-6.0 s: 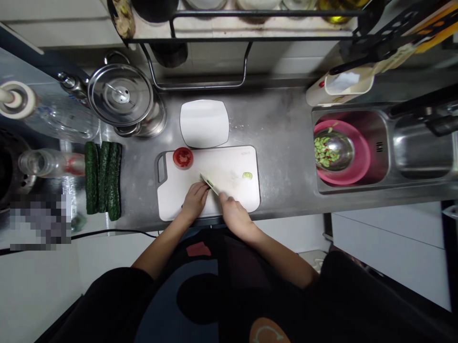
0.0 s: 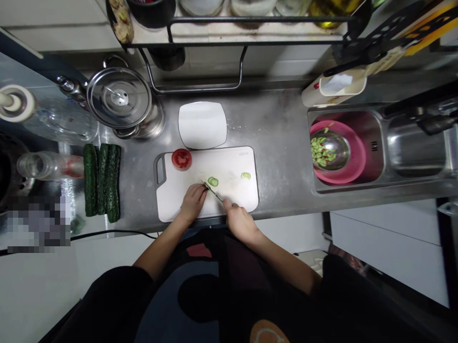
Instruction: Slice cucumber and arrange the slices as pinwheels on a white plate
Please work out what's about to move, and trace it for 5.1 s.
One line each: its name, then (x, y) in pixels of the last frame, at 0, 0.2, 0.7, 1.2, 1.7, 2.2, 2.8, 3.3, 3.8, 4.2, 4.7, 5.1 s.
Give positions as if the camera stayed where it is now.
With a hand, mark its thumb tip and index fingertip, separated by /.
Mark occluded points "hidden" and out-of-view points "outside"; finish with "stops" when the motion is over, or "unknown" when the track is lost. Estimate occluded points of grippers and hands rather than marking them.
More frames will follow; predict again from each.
kitchen knife: (216, 194) (215, 195) (209, 187) (214, 192) (215, 193) (221, 187) (215, 194) (213, 191) (211, 186) (216, 194) (215, 193) (209, 188)
right hand: (233, 213)/(224, 207) (233, 212)/(223, 206) (226, 204)/(217, 197) (232, 210)/(222, 204) (233, 213)/(223, 206) (233, 204)/(228, 199) (231, 213)/(223, 205) (231, 210)/(221, 203) (226, 204)/(217, 196) (232, 212)/(223, 204) (232, 212)/(223, 206) (226, 206)/(216, 198)

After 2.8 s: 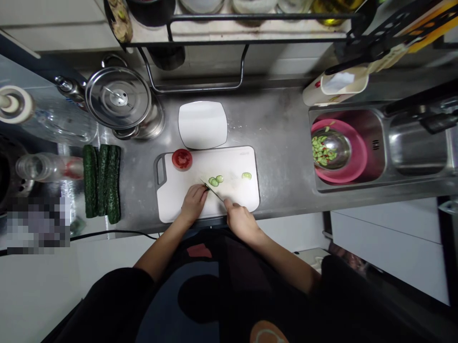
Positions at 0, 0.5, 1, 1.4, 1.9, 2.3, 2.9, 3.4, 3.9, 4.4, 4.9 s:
kitchen knife: (216, 194) (214, 191) (212, 187) (217, 194) (216, 193) (210, 188) (215, 191) (215, 193) (210, 187) (218, 184) (224, 184)
cut cucumber piece: (205, 190) (205, 190) (206, 190) (205, 190) (205, 190) (206, 190) (205, 190) (205, 190) (206, 189) (198, 192) (160, 204)
pile of cucumber slices: (215, 180) (215, 180) (215, 180) (215, 180) (215, 180) (215, 180) (215, 180) (215, 180) (215, 180) (215, 180) (218, 189)
left hand: (207, 191)/(208, 189) (207, 191)/(209, 189) (207, 192)/(208, 188) (206, 192)/(208, 189) (207, 192)/(208, 189) (206, 192)/(208, 189) (206, 192)/(208, 189) (206, 192)/(208, 190) (206, 192)/(208, 189) (197, 195)/(199, 187) (188, 188)/(182, 181)
right hand: (233, 213)/(224, 206) (232, 211)/(222, 204) (227, 205)/(218, 197) (234, 213)/(224, 205) (233, 213)/(224, 206) (227, 206)/(217, 199) (232, 210)/(223, 204) (233, 214)/(223, 206) (227, 206)/(217, 198) (229, 200)/(224, 195) (233, 200)/(232, 193)

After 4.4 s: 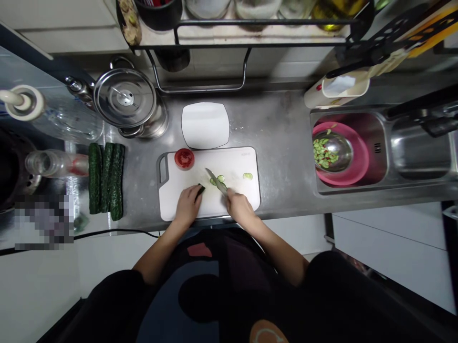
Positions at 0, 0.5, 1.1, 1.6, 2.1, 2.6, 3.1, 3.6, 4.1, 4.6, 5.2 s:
kitchen knife: (219, 184) (225, 184) (232, 192) (233, 194) (228, 199) (234, 191) (231, 192) (218, 192) (214, 192) (212, 194) (210, 193)
cut cucumber piece: (199, 191) (162, 202) (166, 193) stops
pile of cucumber slices: (218, 181) (219, 185) (222, 185) (220, 176) (220, 179) (225, 174) stops
round cucumber slice: hidden hidden hidden hidden hidden hidden (222, 169) (201, 182) stops
left hand: (198, 194)/(200, 186) (189, 187)/(184, 179) (221, 182)/(224, 179) (225, 184)/(226, 185) (208, 174)/(215, 171) (215, 170)/(223, 168) (222, 172)/(221, 171) (198, 182)/(200, 180) (197, 186)/(197, 182) stops
right hand: (229, 200)/(225, 194) (233, 199)/(233, 193) (240, 203)/(235, 197) (245, 208)/(238, 203) (243, 213)/(235, 209) (249, 205)/(241, 200) (247, 208)/(239, 202) (233, 208)/(226, 201) (229, 210)/(221, 201) (229, 210)/(219, 203) (226, 210)/(216, 201)

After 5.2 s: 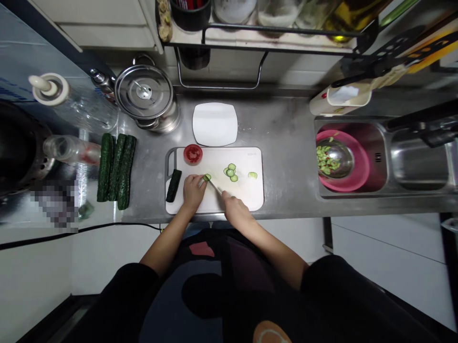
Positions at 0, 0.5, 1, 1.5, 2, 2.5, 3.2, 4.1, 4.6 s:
kitchen knife: (216, 188) (226, 196) (229, 194) (230, 195) (230, 194) (230, 191) (227, 190) (221, 191) (222, 192)
round cucumber slice: (208, 177) (206, 176) (197, 171) stops
round cucumber slice: hidden hidden hidden (226, 171) (225, 169) (209, 181) stops
left hand: (204, 181)/(204, 176) (203, 176)/(203, 177) (225, 174)/(229, 169) (225, 173)/(228, 174) (223, 170)/(226, 170) (208, 182)/(211, 180) stops
right hand: (231, 204)/(222, 197) (245, 218)/(234, 209) (246, 217)/(237, 207) (247, 215)/(237, 206) (247, 214)/(238, 206) (245, 211)/(238, 203) (242, 209)/(234, 199) (238, 209)/(228, 203) (239, 212)/(228, 203)

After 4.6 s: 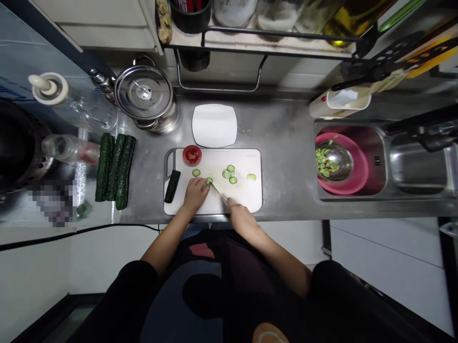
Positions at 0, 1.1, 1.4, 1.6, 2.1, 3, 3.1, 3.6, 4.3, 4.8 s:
kitchen knife: (220, 193) (233, 196) (234, 197) (234, 196) (226, 193) (219, 195) (219, 195) (218, 196) (226, 204) (229, 198)
round cucumber slice: (209, 180) (196, 173) (196, 173) (196, 173) (196, 173) (196, 173) (196, 173) (196, 173) (196, 173) hidden
round cucumber slice: hidden (225, 173) (225, 174) (217, 178) (208, 183) (209, 183) (209, 183) (208, 182) (208, 183) (197, 173)
left hand: (207, 184)/(208, 181) (222, 175)/(226, 172) (224, 176)/(225, 176) (217, 179)/(216, 178) (205, 185)/(205, 182) (205, 185)/(206, 182) (205, 185)/(206, 183) (205, 185)/(206, 183) (208, 183)/(208, 182) (194, 171)/(197, 173)
right hand: (236, 214)/(226, 204) (251, 220)/(241, 211) (252, 221)/(242, 211) (251, 219)/(241, 209) (242, 215)/(232, 206) (235, 215)/(226, 208) (234, 216)/(226, 208) (231, 218)/(223, 209) (243, 229)/(233, 218) (244, 222)/(235, 213)

